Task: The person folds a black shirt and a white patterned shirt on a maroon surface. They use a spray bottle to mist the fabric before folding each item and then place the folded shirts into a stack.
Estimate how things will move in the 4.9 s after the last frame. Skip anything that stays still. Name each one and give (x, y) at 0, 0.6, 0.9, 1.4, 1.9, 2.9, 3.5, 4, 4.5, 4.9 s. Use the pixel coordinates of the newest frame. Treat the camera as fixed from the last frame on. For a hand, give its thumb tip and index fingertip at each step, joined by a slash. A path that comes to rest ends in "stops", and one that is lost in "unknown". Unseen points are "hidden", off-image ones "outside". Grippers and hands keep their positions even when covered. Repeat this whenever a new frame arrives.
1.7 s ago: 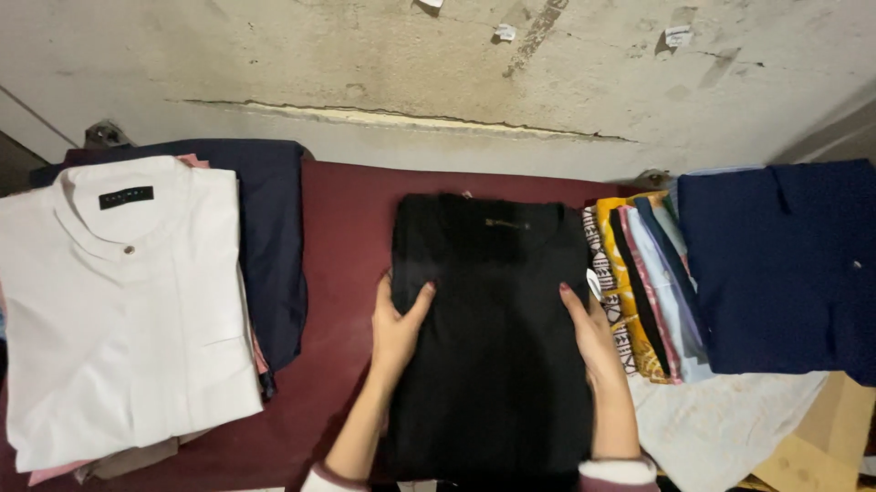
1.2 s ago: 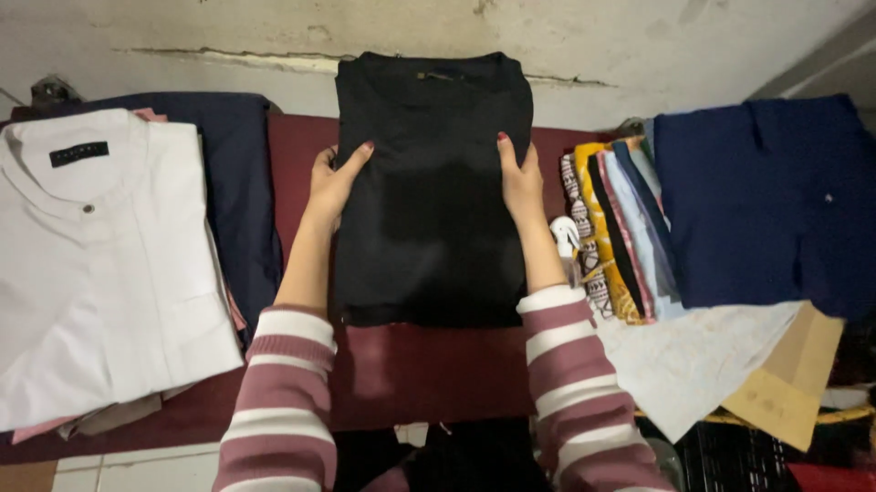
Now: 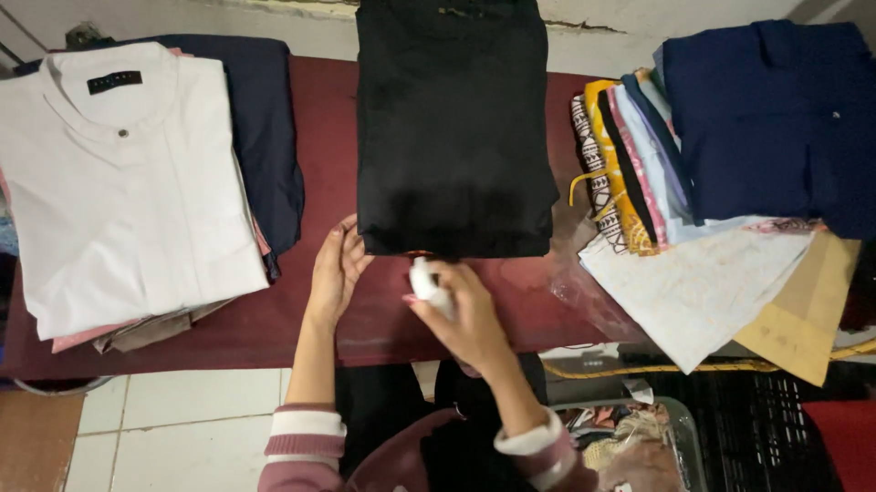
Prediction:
black folded shirt: (454, 130) (455, 123) (452, 125) (447, 128) (448, 127) (425, 205) (393, 209) (399, 208) (389, 213) (399, 212)
clear spray bottle: (438, 301) (584, 274) (576, 128) (564, 155) (559, 260) (525, 358) (534, 353) (539, 256) (523, 177) (555, 247)
left hand: (336, 228)/(362, 215) (335, 228)/(360, 215) (336, 232)/(357, 217) (346, 238)/(353, 216) (374, 244)/(368, 223) (341, 192)/(313, 133) (445, 102)/(452, 86) (263, 182)/(280, 160) (263, 189)/(279, 165) (268, 179)/(287, 155)
right hand: (418, 297)/(432, 273) (600, 209)/(577, 228) (585, 36)/(561, 65) (598, 52)/(557, 80) (595, 191)/(560, 201) (550, 299)/(504, 308) (562, 289)/(510, 293) (561, 175)/(515, 195) (540, 90)/(502, 127) (579, 167)/(548, 199)

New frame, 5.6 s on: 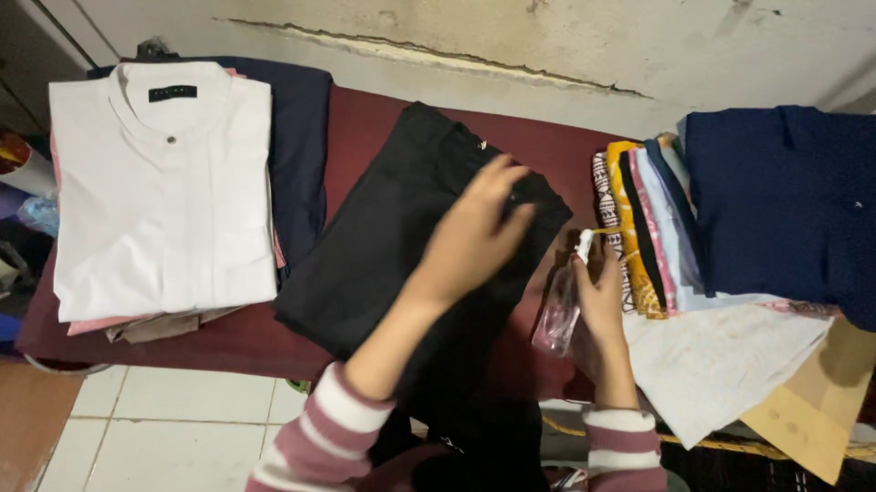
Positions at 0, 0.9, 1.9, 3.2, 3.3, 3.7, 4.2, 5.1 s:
black folded shirt: (404, 246) (432, 247) (458, 221) (467, 223) stops
white patterned garment: (712, 362) (712, 362) (712, 362) (712, 362) (712, 362) (714, 332) (742, 339) (762, 335)
clear spray bottle: (563, 301) (543, 278) (581, 264) stops
left hand: (524, 209)/(516, 167) (382, 138)/(379, 135) (385, 255)/(376, 246) (252, 315)/(253, 296) (293, 310)/(297, 289) (627, 339)/(624, 312) (671, 250)/(674, 262) (664, 247)/(646, 257)
right hand: (574, 261)/(595, 242) (549, 231)/(567, 217) (520, 237)/(541, 218) (660, 368)/(658, 352) (689, 386)/(693, 372) (715, 408)/(725, 406) (712, 408)/(706, 422) (770, 404)/(778, 379)

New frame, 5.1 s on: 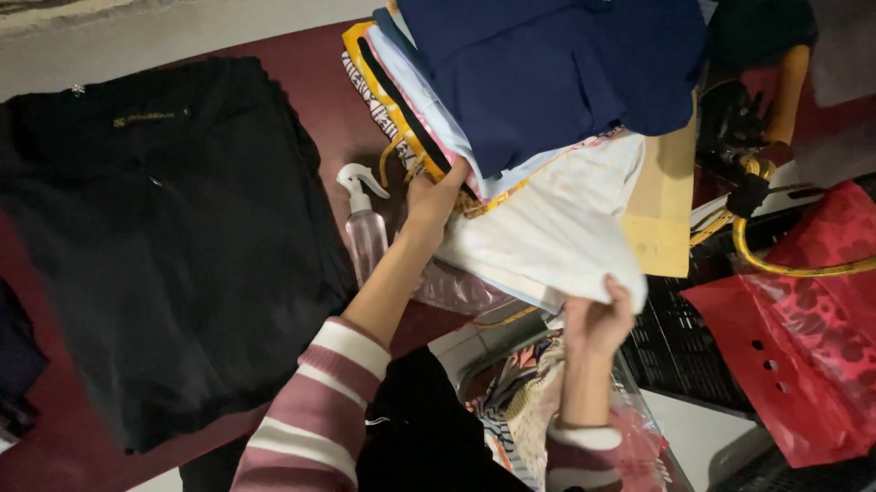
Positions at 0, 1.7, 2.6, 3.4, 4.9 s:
white patterned garment: (554, 232) (528, 319) (183, 259) (231, 252) (224, 246)
left hand: (466, 158)/(461, 172) (404, 361)/(428, 301) (123, 350)/(123, 323) (44, 121)/(35, 142) (59, 113)/(38, 110)
right hand: (601, 278)/(607, 245) outside (398, 305)/(384, 299) (277, 76)/(287, 77) (278, 80)/(292, 85)

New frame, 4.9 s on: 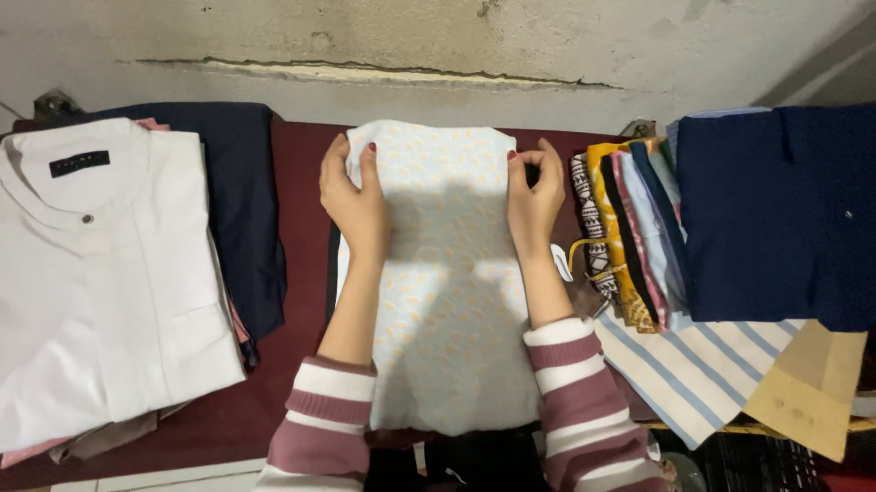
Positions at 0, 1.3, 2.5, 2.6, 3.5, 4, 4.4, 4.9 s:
white patterned garment: (438, 280) (443, 274) (445, 259) (444, 261) (440, 265) (450, 263) stops
clear spray bottle: (561, 265) (561, 265) (561, 265) (561, 265) (561, 265) (564, 298) (601, 296) (549, 243)
left hand: (366, 148)/(348, 141) (369, 161)/(354, 135) (441, 194)/(431, 152) (436, 217)/(420, 172) (348, 419)/(355, 416) stops
right hand: (514, 157)/(518, 161) (510, 148)/(516, 138) (457, 222)/(470, 178) (466, 249)/(480, 204) (552, 389)/(557, 399) (549, 289)/(595, 246) (587, 208)/(560, 222) (516, 163)/(515, 187)

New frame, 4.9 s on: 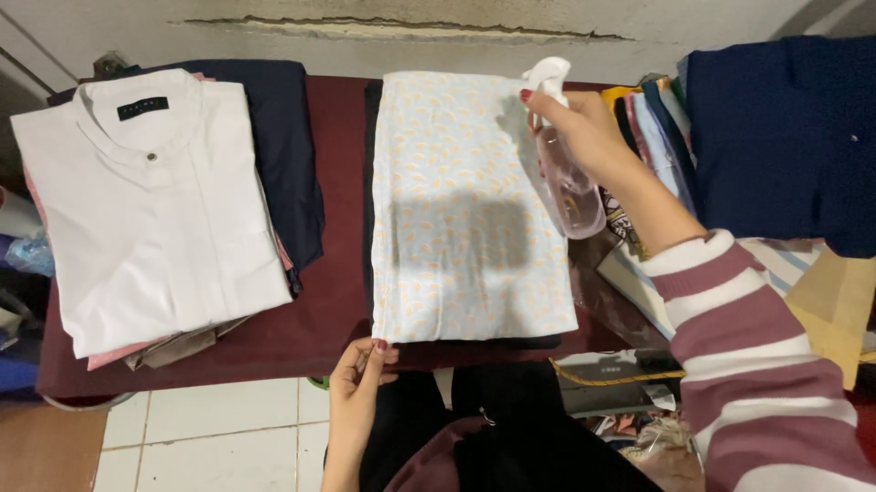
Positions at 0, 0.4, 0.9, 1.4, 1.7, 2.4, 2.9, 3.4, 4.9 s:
clear spray bottle: (564, 161) (537, 273) (606, 225) (627, 261) (602, 164) (576, 221) (574, 222) (581, 209) (553, 238)
left hand: (378, 345)/(389, 342) (375, 343)/(383, 335) (376, 346)/(376, 330) (376, 342)/(376, 328) (372, 342)/(371, 328) (463, 173)/(448, 136) (409, 84)/(395, 66) (465, 321)/(480, 309) (448, 346)/(463, 330)
right hand: (533, 96)/(532, 123) (469, 235)/(475, 249) (570, 181)/(574, 200) (578, 216)/(582, 244) (594, 87)/(563, 124) (595, 161)/(561, 187) (594, 157)/(558, 183) (598, 159)/(565, 180) (491, 218)/(488, 200)

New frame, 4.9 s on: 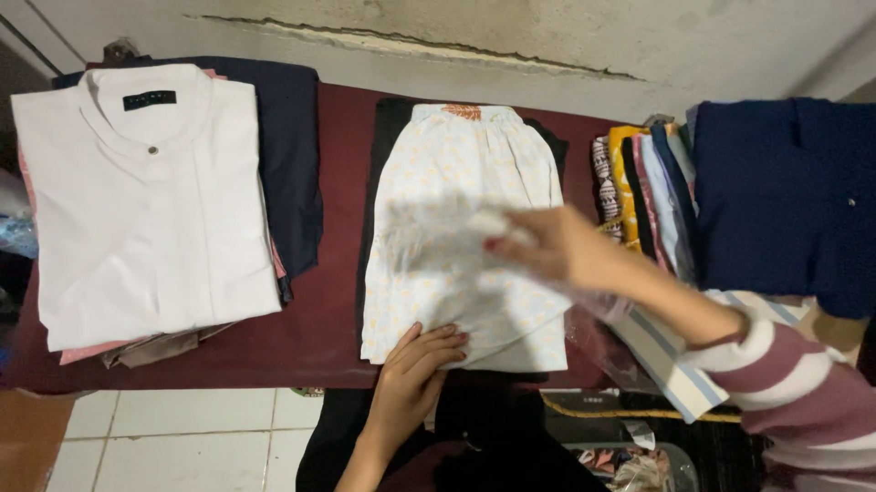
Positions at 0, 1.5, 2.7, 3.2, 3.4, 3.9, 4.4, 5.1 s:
white patterned garment: (465, 239) (476, 239) (470, 220) (467, 236) stops
clear spray bottle: (561, 273) (582, 230) (588, 251) stops
left hand: (441, 370)/(458, 354) (448, 367)/(463, 356) (412, 57)/outside (469, 155)/(458, 115) (469, 152)/(460, 109) (472, 154)/(462, 112) (474, 156)/(466, 115) (472, 159)/(458, 115)
right hand: (498, 244)/(496, 225) (513, 171)/(523, 198) (580, 156)/(573, 143) (491, 147)/(515, 113) (492, 149)/(516, 115) (489, 155)/(513, 121) (497, 224)/(514, 182) (511, 278)/(516, 240)

